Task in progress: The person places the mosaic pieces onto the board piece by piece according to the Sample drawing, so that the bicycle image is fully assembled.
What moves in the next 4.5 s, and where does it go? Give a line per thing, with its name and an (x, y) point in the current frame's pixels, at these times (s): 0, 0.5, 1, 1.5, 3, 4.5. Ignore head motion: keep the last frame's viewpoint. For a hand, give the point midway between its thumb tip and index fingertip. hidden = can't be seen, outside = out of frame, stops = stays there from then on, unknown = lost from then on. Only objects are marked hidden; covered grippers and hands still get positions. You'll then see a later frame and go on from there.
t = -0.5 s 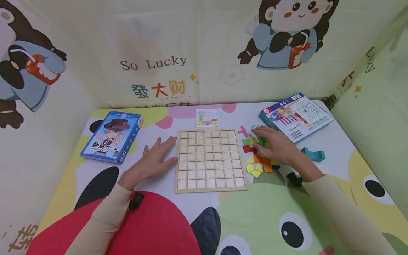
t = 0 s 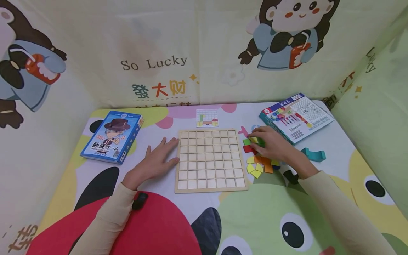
green square tile: (247, 142) (247, 142) (246, 142) (247, 140) (237, 137) (214, 142)
right hand: (251, 143) (251, 143) (250, 143) (250, 142) (239, 139) (215, 144)

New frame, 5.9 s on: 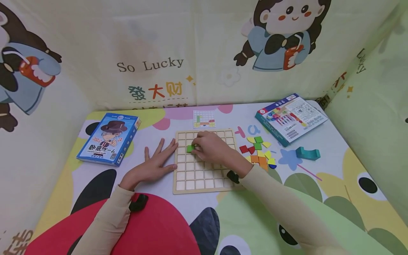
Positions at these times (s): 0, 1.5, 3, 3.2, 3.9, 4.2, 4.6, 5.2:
right hand: (190, 151) (191, 151) (244, 135) (251, 135) (259, 141) stops

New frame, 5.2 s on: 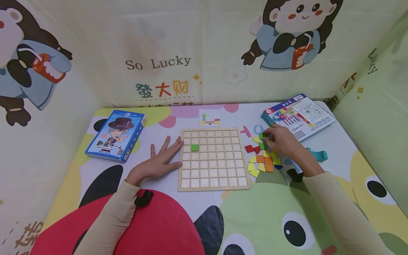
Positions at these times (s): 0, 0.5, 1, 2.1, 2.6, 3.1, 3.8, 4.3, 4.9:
green square tile: (263, 136) (263, 136) (262, 136) (257, 135) (249, 137) (242, 138) (231, 140) (221, 142) (211, 146)
right hand: (264, 138) (264, 139) (264, 139) (259, 138) (251, 139) (242, 139) (231, 142) (222, 145) (211, 149)

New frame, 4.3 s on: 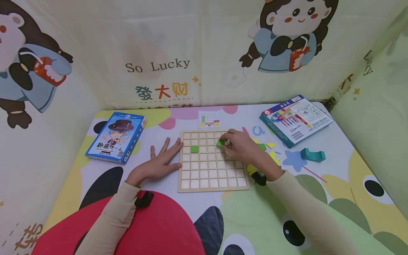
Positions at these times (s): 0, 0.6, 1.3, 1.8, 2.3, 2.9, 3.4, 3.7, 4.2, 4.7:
green square tile: (221, 143) (211, 147) (199, 152) (195, 156) stops
right hand: (221, 146) (210, 150) (197, 156) (193, 159) (192, 159) (195, 159) (209, 155) (222, 151) (244, 145) (264, 145)

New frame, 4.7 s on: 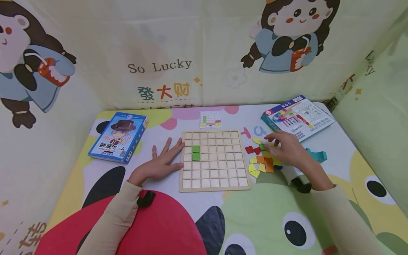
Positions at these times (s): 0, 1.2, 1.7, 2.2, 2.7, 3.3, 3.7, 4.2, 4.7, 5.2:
small yellow mosaic piece: hidden (272, 145) (273, 145) (272, 144) (272, 144) (269, 142) (261, 141) (248, 141) (233, 143) (222, 146)
right hand: (266, 145) (273, 149) (272, 148) (271, 147) (271, 147) (268, 146) (261, 145) (247, 145) (233, 147) (220, 151)

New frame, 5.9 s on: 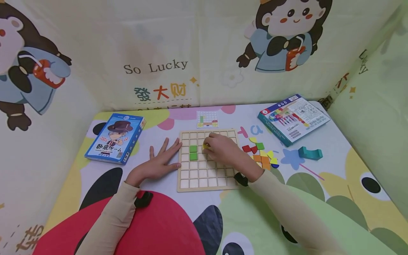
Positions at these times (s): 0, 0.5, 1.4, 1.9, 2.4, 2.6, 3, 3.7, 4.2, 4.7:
right hand: (203, 150) (199, 152) (198, 151) (206, 148) (224, 145) (230, 145) (241, 142) (262, 142) (265, 147) (264, 148)

